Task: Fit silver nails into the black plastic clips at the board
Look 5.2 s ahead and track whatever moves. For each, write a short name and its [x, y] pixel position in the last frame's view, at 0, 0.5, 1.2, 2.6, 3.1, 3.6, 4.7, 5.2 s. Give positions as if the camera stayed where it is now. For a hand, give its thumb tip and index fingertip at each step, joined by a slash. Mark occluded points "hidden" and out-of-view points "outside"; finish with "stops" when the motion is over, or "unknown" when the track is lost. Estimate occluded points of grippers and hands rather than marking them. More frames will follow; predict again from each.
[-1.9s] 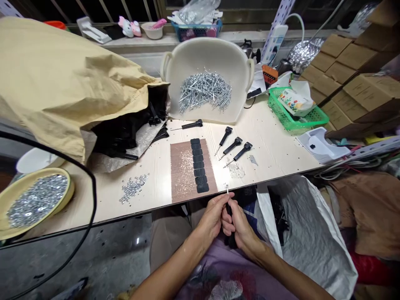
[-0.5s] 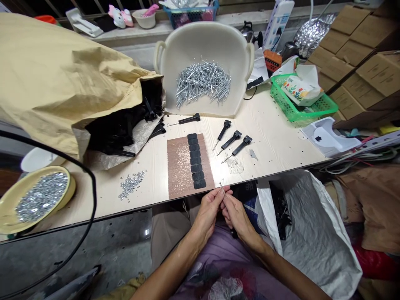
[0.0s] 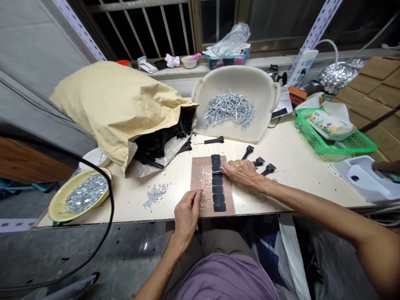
black plastic clip with nail: [236, 172] [240, 176] [240, 175] [244, 178] [262, 173] [350, 141] hidden hidden
black plastic clip with nail: [214, 141] [214, 141] [214, 141] [214, 141] [214, 141] [214, 141] [228, 142] [231, 147]
left hand: [201, 196]/[204, 193] [200, 194]/[201, 189] [200, 194]/[201, 188] [218, 175]/[220, 188] unknown
right hand: [221, 170]/[228, 171] [226, 176]/[234, 178] [226, 180]/[236, 180] [230, 181]/[236, 183] [247, 178]/[244, 176] [306, 130]/[315, 130] [210, 139]/[208, 140] [220, 144]/[215, 141]

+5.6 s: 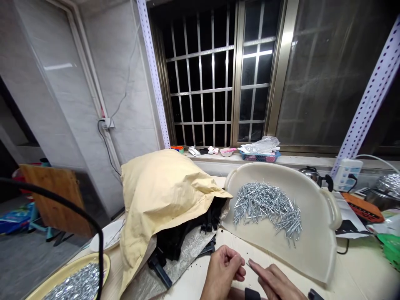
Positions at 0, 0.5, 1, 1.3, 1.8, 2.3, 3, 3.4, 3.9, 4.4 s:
left hand: [242, 253]/[240, 262] [254, 296]/[254, 296] outside outside outside outside outside outside outside outside

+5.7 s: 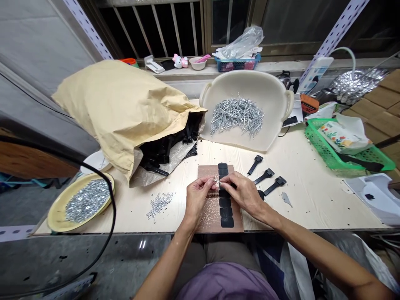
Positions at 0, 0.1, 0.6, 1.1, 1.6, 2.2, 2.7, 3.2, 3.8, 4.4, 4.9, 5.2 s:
black plastic clip with nail: [241, 188] [241, 189] [241, 192] [239, 194] [240, 195] [246, 188] [247, 182] [247, 187] [246, 175] [244, 187] [260, 177] [265, 177]
left hand: [214, 179]/[215, 177] [214, 180]/[214, 179] [213, 182]/[213, 182] [213, 185]/[213, 183] [215, 185]/[216, 186] [211, 183]/[216, 183] [212, 186]/[215, 181] stops
right hand: [223, 184]/[221, 183] [223, 185]/[221, 186] [223, 188]/[221, 187] [220, 189]/[219, 191] [222, 190]/[220, 191] [232, 186]/[230, 186] [232, 182]/[230, 184] [233, 189]/[232, 190] [234, 182]/[234, 185] [232, 193]/[231, 196] [248, 174]/[245, 174] [264, 191]/[246, 174]

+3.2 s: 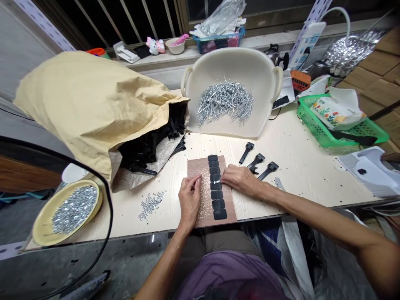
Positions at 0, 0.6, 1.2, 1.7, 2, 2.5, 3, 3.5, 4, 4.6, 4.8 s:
black plastic clip with nail: [238, 178] [236, 166] [235, 178] [250, 166] [256, 165] [259, 160] [354, 207] hidden hidden hidden hidden
black plastic clip with nail: [246, 152] [246, 152] [246, 152] [246, 152] [246, 152] [257, 154] [342, 200] hidden hidden hidden hidden
black plastic clip with nail: [256, 162] [256, 162] [256, 162] [259, 159] [261, 158] [264, 155] [344, 205] hidden hidden hidden hidden
black plastic clip with nail: [267, 171] [267, 171] [267, 171] [267, 171] [267, 171] [272, 165] [383, 231] hidden hidden hidden hidden
left hand: [200, 180]/[203, 176] [200, 180]/[202, 175] [199, 180]/[202, 175] [199, 180]/[202, 175] [199, 180]/[202, 175] [200, 179]/[202, 175] [204, 179]/[204, 173] [198, 183]/[202, 178] [195, 184]/[201, 177] [171, 156]/[174, 152] [172, 154]/[176, 152]
right hand: [224, 181]/[223, 182] [224, 174]/[224, 177] [222, 185]/[222, 189] [237, 164]/[235, 164] [256, 179]/[237, 164] [247, 166]/[247, 168] [366, 179]/[347, 185] [328, 239]/[327, 246] unknown

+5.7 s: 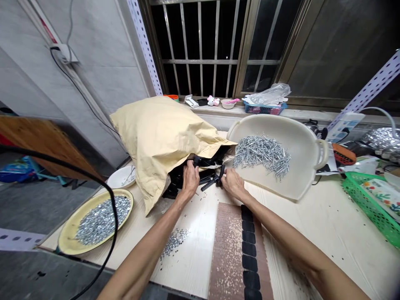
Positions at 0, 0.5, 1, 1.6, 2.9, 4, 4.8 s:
bunch of black plastic clips: [194, 161] [192, 156] [202, 167] [218, 177] [209, 197] [210, 195] [213, 192]
black plastic clip: [221, 175] [220, 181] [248, 191] [251, 197] stops
left hand: [197, 167]/[196, 162] [193, 161]/[192, 155] [202, 173]/[202, 168] [222, 181]/[221, 179] [220, 199]/[219, 194] [218, 200]/[215, 202] [227, 194]/[225, 191]
right hand: [221, 177]/[222, 175] [191, 198]/[188, 178] [220, 198]/[216, 191] [222, 182]/[218, 182] [236, 177]/[236, 181] [230, 182]/[231, 181] [249, 164]/[248, 168]

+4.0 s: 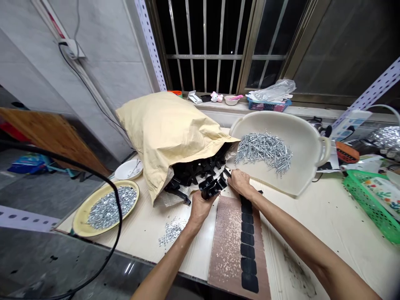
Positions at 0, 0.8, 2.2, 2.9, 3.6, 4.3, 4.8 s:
bunch of black plastic clips: [211, 187] [214, 184] [228, 188] [229, 188] [223, 181] stops
silver nail: hidden [251, 159] [232, 168] [241, 176] [232, 167] [233, 167] [236, 170]
silver nail: hidden hidden hidden hidden [246, 165] [249, 155] [231, 171]
left hand: [219, 193]/[216, 195] [228, 187]/[225, 184] [230, 191]/[232, 181] [227, 189]/[230, 178] [232, 187]/[229, 183] [232, 187]/[230, 187] [231, 189]/[229, 188]
right hand: [231, 177]/[232, 176] [250, 160]/[249, 164] [239, 166]/[235, 165] [243, 157]/[242, 158] [247, 167]/[250, 168] [252, 151]/[256, 135] [237, 173]/[236, 167]

